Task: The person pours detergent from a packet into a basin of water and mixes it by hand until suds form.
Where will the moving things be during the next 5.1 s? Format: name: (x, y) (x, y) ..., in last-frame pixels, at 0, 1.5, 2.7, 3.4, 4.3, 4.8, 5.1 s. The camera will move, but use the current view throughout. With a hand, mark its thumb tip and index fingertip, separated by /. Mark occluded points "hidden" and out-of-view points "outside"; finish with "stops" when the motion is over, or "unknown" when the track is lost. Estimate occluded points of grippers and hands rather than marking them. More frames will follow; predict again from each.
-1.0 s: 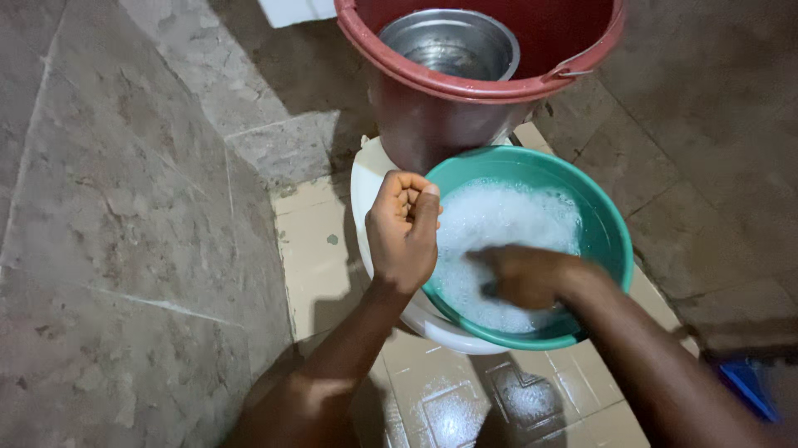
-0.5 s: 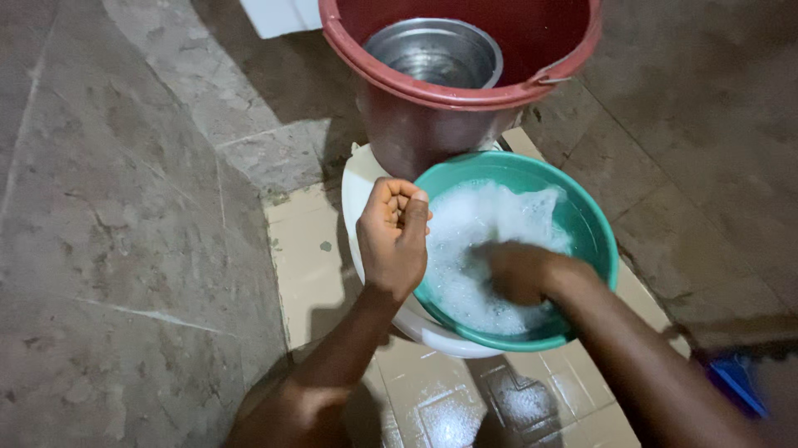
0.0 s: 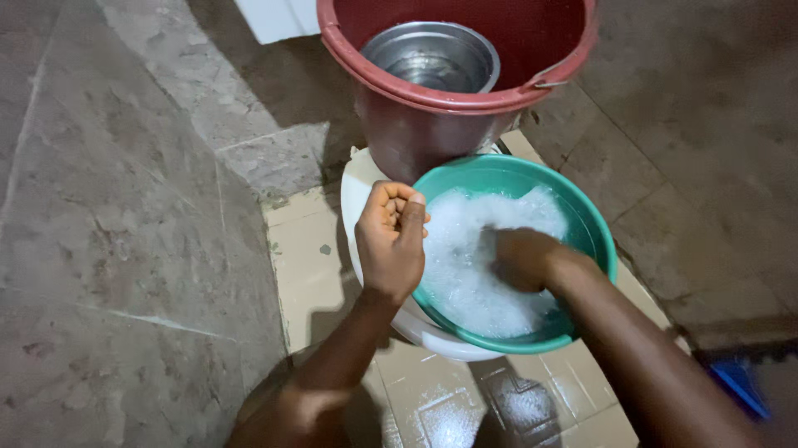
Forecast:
right hand: (481, 281)/(461, 254) (467, 302)/(454, 269) (472, 296)/(474, 277) (473, 258)/(471, 218) (475, 296)/(459, 271) (494, 289)/(478, 268) (472, 306)/(466, 279)

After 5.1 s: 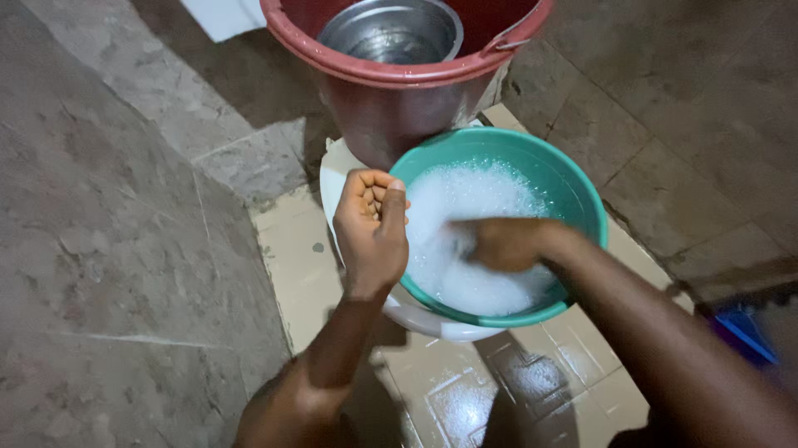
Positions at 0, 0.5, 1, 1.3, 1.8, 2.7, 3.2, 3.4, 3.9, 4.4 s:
left hand: (397, 184)/(396, 190) (398, 186)/(397, 190) (404, 186)/(403, 191) (402, 185)/(400, 189) (400, 189)/(398, 192) (405, 188)/(402, 191) (341, 178)/(390, 163) (332, 191)/(407, 162) (333, 215)/(414, 173) (322, 203)/(410, 165)
right hand: (462, 290)/(455, 263) (444, 262)/(432, 223) (446, 269)/(437, 228) (461, 269)/(453, 242) (470, 263)/(465, 246) (457, 191)/(465, 182) (586, 118)/(493, 165) (665, 110)/(525, 154) (665, 120)/(531, 163) (584, 103)/(488, 151)

